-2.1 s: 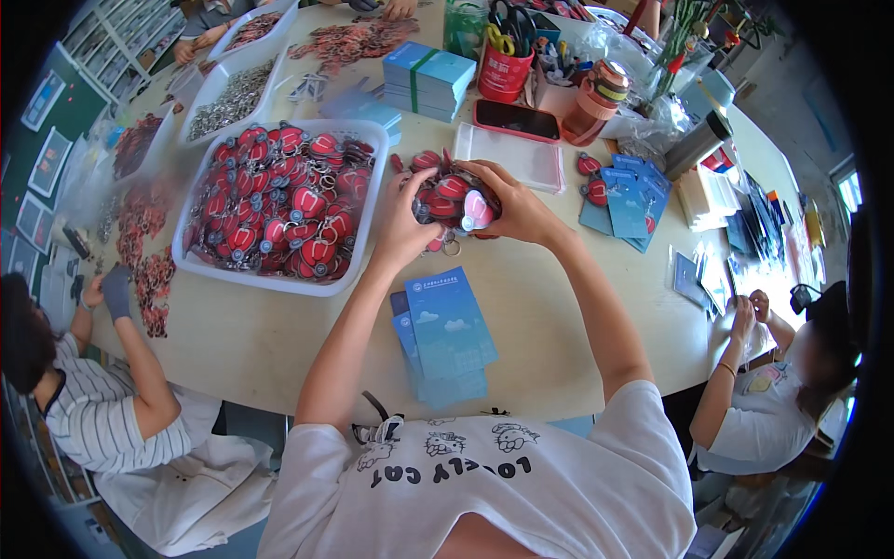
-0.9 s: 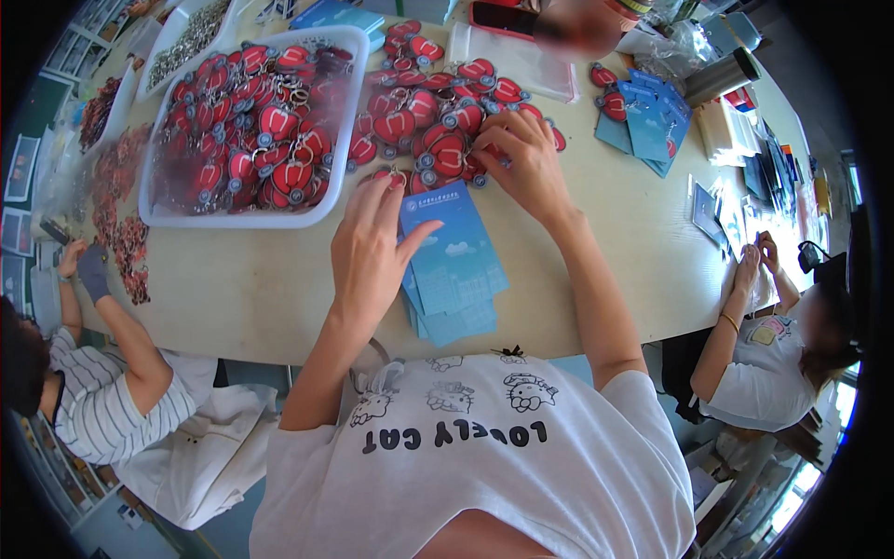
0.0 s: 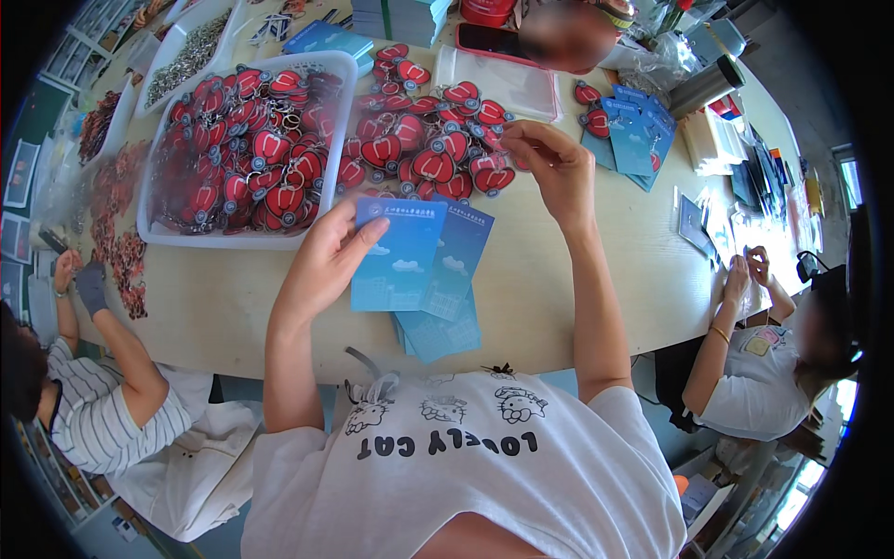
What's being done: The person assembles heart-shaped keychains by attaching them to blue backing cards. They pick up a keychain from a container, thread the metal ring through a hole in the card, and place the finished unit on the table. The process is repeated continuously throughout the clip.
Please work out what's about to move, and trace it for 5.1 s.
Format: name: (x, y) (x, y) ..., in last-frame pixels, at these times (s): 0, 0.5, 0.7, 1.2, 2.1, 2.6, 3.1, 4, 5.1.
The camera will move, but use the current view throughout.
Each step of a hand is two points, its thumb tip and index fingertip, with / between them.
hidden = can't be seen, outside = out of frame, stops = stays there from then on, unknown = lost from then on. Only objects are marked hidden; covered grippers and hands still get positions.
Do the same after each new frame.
blue backing card: (395, 254) (409, 152) (462, 100) (495, 112) (489, 122) (603, 163) (652, 145) (615, 141) (615, 141)
red heart keychain: (492, 173) (530, 161) (537, 172) (489, 144) (492, 167) (585, 184) (639, 161) (591, 160) hidden
blue backing card: (455, 259) (455, 259) (455, 259) (455, 259) (455, 259) (455, 259) (455, 259) (430, 231) (488, 144)
red heart keychain: hidden hidden hidden hidden hidden (532, 160) (532, 160) (544, 159) (500, 175)
left hand: (385, 222)/(389, 213) (388, 122)/(394, 117) (440, 79)/(442, 78) (492, 94)/(497, 97) (480, 101)/(484, 83) (454, 179)/(438, 120) (450, 152)/(431, 125) (430, 204)/(418, 192) (483, 135)/(484, 120)
right hand: (513, 142)/(512, 129) (550, 130)/(557, 102) (579, 110)/(570, 84) (529, 111)/(522, 107) (509, 111)/(520, 91) (621, 156)/(626, 138) (664, 134)/(673, 123) (524, 163)/(535, 148) (511, 139)/(511, 134)

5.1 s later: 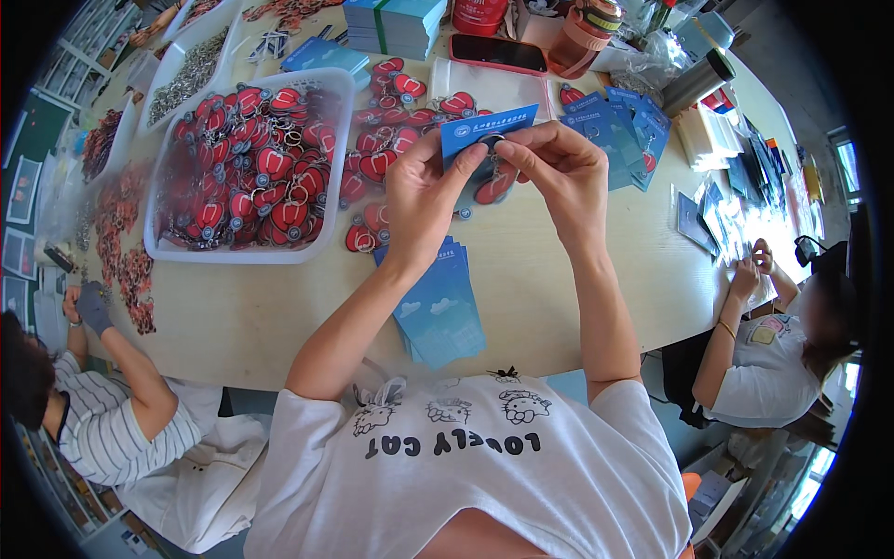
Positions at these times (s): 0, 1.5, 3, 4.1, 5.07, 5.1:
blue backing card: (485, 154) (605, 163) (600, 149) hidden hidden hidden
red heart keychain: (496, 183) (581, 165) hidden hidden hidden hidden
blue backing card: (439, 307) (439, 307) (416, 176) (443, 185) (583, 159) (583, 159)
red heart keychain: hidden hidden (517, 195) (437, 224) (571, 130) (571, 130)
blue backing card: hidden hidden (423, 268) (423, 268) (439, 242) (441, 246)
left hand: (480, 145)/(480, 131) (426, 181)/(415, 157) (386, 152)/(390, 145) (426, 156)/(431, 143) (436, 224)/(411, 195) (438, 225)/(414, 197)
right hand: (506, 148)/(507, 142) (608, 145)/(621, 126) (510, 128)/(503, 126) (458, 175)/(470, 151) (583, 142)/(597, 122) (561, 149)/(570, 129)

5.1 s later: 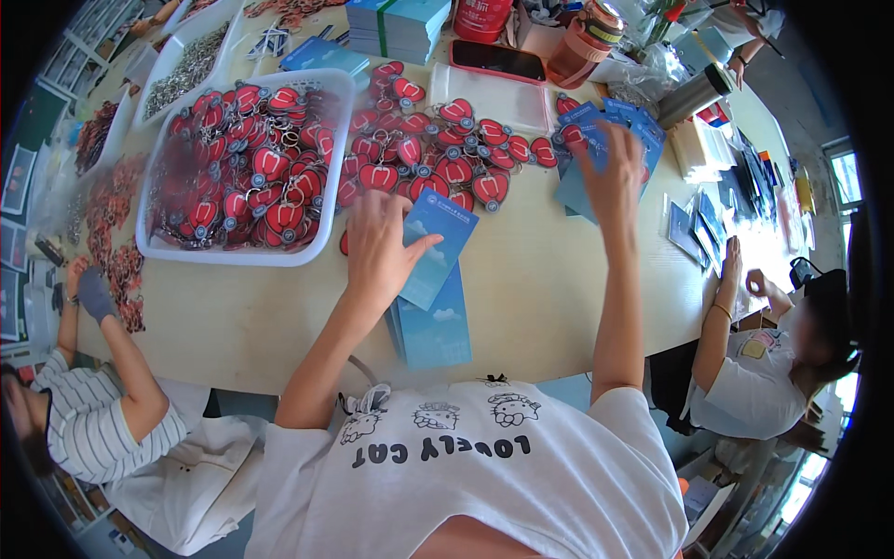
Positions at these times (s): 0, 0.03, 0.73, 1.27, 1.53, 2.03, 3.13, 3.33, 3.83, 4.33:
blue backing card: (434, 249) (436, 253) (392, 207) (403, 150) (438, 156) (450, 157) (579, 146) stops
red heart keychain: (543, 151) (543, 151) (507, 158) (509, 157) (468, 171) (454, 190) (553, 115) stops
blue backing card: hidden hidden (431, 314) (431, 314) (431, 314) (431, 314) (422, 300) (418, 298) (415, 299) (393, 256)
red heart keychain: hidden hidden hidden hidden hidden hidden (460, 207) (458, 221) (469, 226) (467, 231)
left hand: (431, 230)/(407, 201) (432, 231)/(409, 203) (381, 192)/(381, 178) (396, 133)/(388, 125) (430, 144)/(428, 134) (434, 148)/(437, 127) (417, 277)/(384, 240) (409, 284)/(380, 248) (391, 273)/(372, 256) (368, 221)/(367, 213)
right hand: (580, 152)/(595, 133) (558, 158)/(567, 139) (493, 152)/(498, 146) (494, 150)/(498, 141) (480, 142)/(478, 141) (475, 128)/(502, 110) (474, 207)/(477, 189) (478, 223)/(484, 205) (491, 210)/(491, 197) (479, 198)/(482, 190)

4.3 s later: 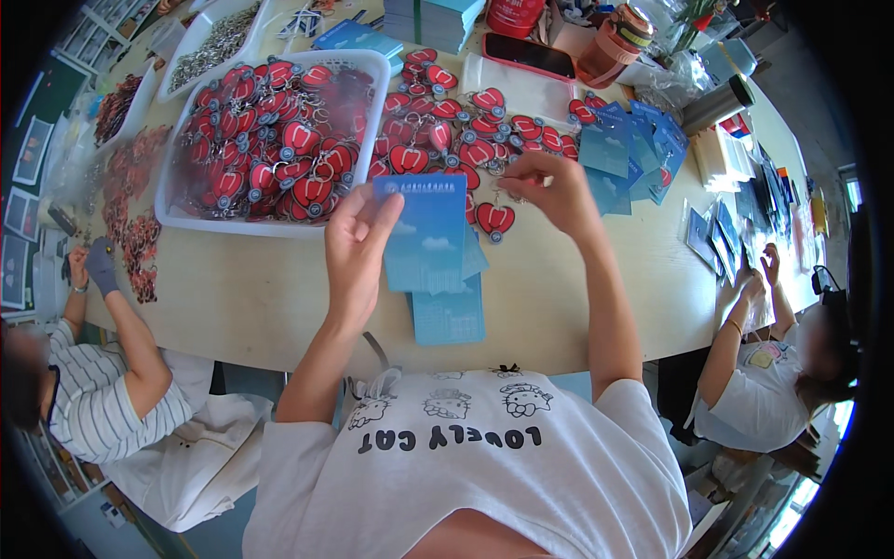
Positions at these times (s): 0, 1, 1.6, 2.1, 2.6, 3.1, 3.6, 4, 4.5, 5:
blue backing card: (423, 233) (483, 183) (510, 199) (611, 167) (611, 167) (611, 167) (611, 167) (611, 167) hidden hidden
red heart keychain: (493, 218) (476, 219) (486, 226) (579, 140) (579, 140) (579, 140) (579, 140) (579, 140) (579, 140) hidden
blue backing card: (472, 254) (472, 254) (472, 254) (436, 222) (425, 192) (430, 173) (431, 158) (429, 162) (471, 168) (485, 186)
red heart keychain: hidden hidden hidden hidden hidden hidden (532, 181) (531, 183) (491, 197) (480, 218)
left hand: (399, 198)/(397, 191) (467, 156)/(454, 133) (459, 168)/(454, 156) (435, 220)/(389, 178) (405, 199)/(389, 181) (409, 158)/(394, 144) (415, 143)/(406, 132) (416, 153)/(408, 140) (455, 160)/(453, 145) (469, 172)/(470, 151)
right hand: (506, 186)/(509, 178) (497, 169)/(499, 139) (535, 181)/(545, 151) (523, 195)/(525, 175) (499, 202)/(504, 196) (516, 204)/(520, 199) (530, 207)/(547, 201) (514, 205)/(523, 202) (499, 164)/(497, 148) (501, 156)/(511, 143)

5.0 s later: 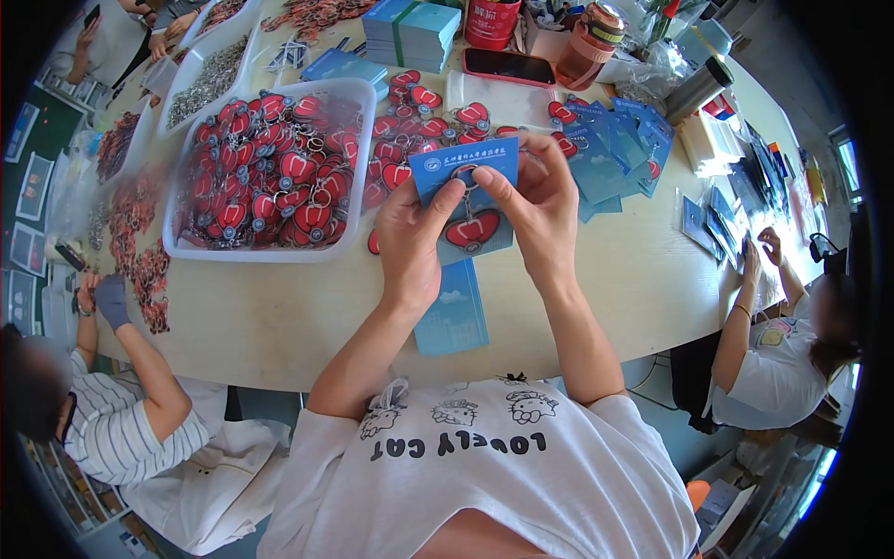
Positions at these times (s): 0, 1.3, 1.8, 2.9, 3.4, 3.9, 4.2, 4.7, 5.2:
blue backing card: (468, 198) (594, 180) (594, 180) (594, 180) hidden hidden hidden hidden hidden
red heart keychain: (472, 229) (565, 170) (565, 170) (565, 170) (565, 170) hidden hidden hidden hidden
blue backing card: (451, 307) (430, 295) (419, 204) (468, 215) (607, 181) (595, 188) stops
red heart keychain: hidden (522, 184) (506, 222) (466, 247) (591, 192) hidden hidden hidden hidden
blue backing card: hidden hidden (460, 262) (460, 262) (460, 262) (462, 248) (444, 223) (431, 170) (475, 179)
red heart keychain: hidden hidden hidden hidden hidden hidden hidden (498, 201) (479, 211)
left hand: (454, 186)/(454, 167) (412, 263)/(397, 250) (405, 201)/(394, 198) (452, 172)/(447, 162) (444, 250)/(410, 227) (451, 230)/(432, 215) (427, 208)/(425, 194) (417, 173)/(411, 169) (459, 166)/(461, 150)
right hand: (482, 168)/(491, 154) (514, 215)/(519, 208) (534, 215)/(539, 204) (473, 204)/(485, 174) (618, 170)/(632, 147) (501, 191)/(502, 179) (495, 188)/(496, 179) (516, 169)/(515, 147) (496, 156)/(503, 143)

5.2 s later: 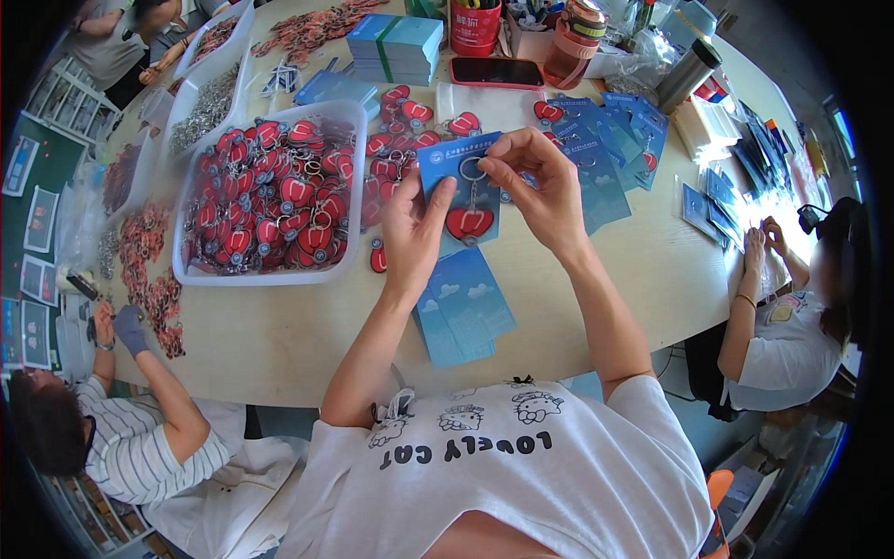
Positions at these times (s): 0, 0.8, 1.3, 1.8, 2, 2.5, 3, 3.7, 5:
blue backing card: (462, 193) (443, 204) (454, 203) (610, 173) (604, 171) (604, 171) (604, 171) (604, 171) hidden
red heart keychain: (469, 224) (452, 243) (460, 252) (579, 164) (577, 147) (577, 147) (577, 147) (577, 147) hidden
blue backing card: (469, 296) (469, 296) (469, 296) (469, 296) (468, 290) (405, 226) (461, 221) (464, 225) (585, 197)
red heart keychain: hidden hidden hidden (517, 189) (517, 189) (514, 189) (477, 241) (474, 266) (550, 179)
left hand: (451, 180)/(452, 163) (438, 185)/(433, 165) (430, 179)/(436, 167) (446, 256)/(419, 231) (454, 281)/(426, 253) (402, 222)/(392, 222) (464, 215)/(456, 200) (451, 208)/(440, 179) (413, 276)/(402, 263)
right hand: (486, 166)/(492, 153) (463, 183)/(470, 159) (455, 198)/(467, 181) (615, 162)/(627, 145) (543, 188)/(549, 167) (520, 178)/(523, 169) (491, 199)/(499, 190) (474, 205)/(488, 173) (475, 220)/(464, 192)

